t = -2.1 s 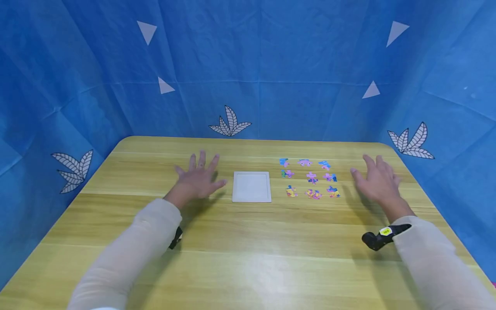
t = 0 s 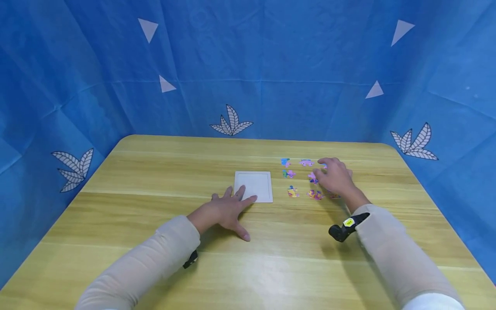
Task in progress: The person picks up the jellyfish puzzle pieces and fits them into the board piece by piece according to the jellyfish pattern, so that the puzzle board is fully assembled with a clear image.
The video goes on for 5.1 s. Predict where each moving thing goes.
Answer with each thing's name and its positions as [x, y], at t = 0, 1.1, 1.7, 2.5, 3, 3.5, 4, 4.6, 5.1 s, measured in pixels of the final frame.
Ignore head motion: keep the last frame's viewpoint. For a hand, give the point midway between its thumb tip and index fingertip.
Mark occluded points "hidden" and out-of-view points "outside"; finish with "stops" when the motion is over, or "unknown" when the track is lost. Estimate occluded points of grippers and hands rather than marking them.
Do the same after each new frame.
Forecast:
blue and pink corner puzzle piece: [286, 162] [286, 162] [286, 162] [286, 162] [286, 161] [285, 161] [284, 160] [272, 164] [261, 173]
right hand: [317, 165] [301, 164] [292, 161] [288, 159] [287, 160] [287, 160] [286, 157] [274, 161] [263, 169]

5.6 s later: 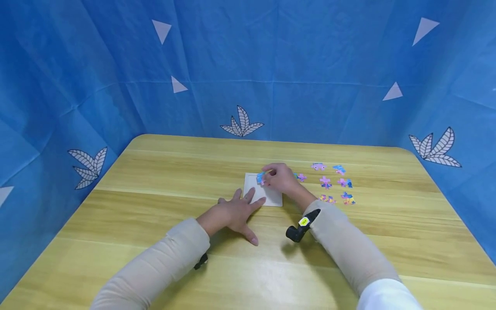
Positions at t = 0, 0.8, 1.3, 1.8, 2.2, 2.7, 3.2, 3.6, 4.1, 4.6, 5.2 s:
right hand: [264, 173] [256, 175] [255, 177] [257, 177] [256, 178] [256, 178] [257, 176] [271, 170] [293, 165] [317, 161] [325, 164]

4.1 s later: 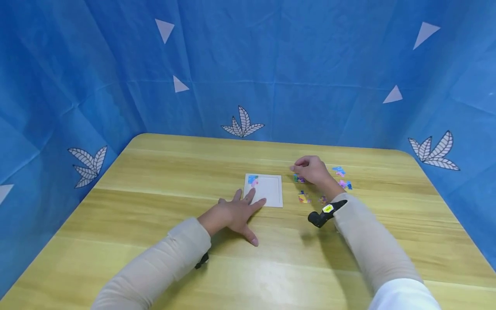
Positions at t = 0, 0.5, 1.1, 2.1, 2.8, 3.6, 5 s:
pink puzzle piece with jellyfish eyes: [319, 167] [319, 167] [318, 168] [316, 168] [309, 166] [280, 173] [263, 180]
right hand: [294, 166] [317, 163] [325, 165] [319, 170] [309, 164] [282, 170] [264, 177]

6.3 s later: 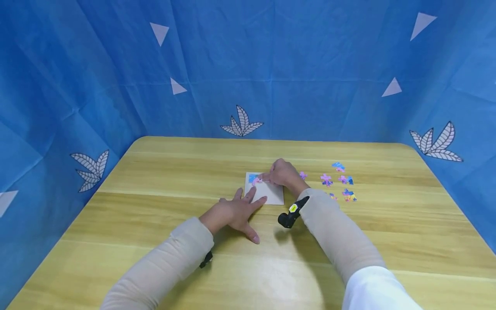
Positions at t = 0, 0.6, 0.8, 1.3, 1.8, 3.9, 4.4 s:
right hand: [268, 178] [268, 178] [268, 177] [274, 169] [303, 161] [340, 167] [337, 161]

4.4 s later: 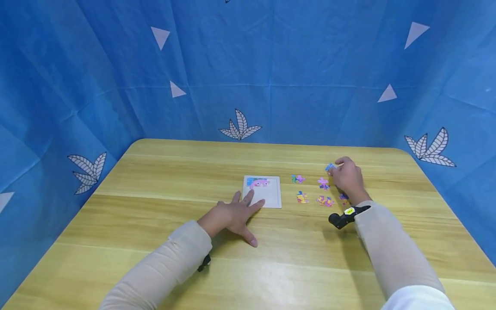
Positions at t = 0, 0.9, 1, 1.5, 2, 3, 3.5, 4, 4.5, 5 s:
mostly blue corner puzzle piece: [331, 167] [316, 163] [314, 163] [301, 169] [289, 173] [275, 179] stops
right hand: [334, 165] [316, 162] [313, 163] [302, 167] [290, 172] [274, 177] stops

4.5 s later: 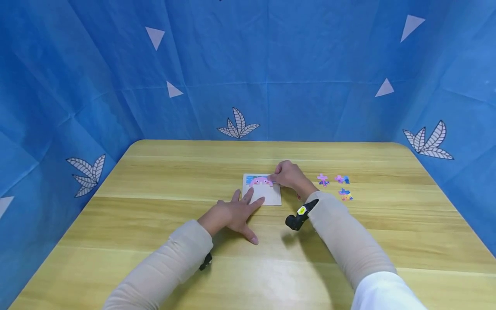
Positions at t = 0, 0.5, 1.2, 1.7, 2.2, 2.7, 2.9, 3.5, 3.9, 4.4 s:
right hand: [274, 177] [274, 178] [274, 178] [274, 178] [275, 178] [276, 179] [276, 178] [275, 179] [275, 179] [283, 172]

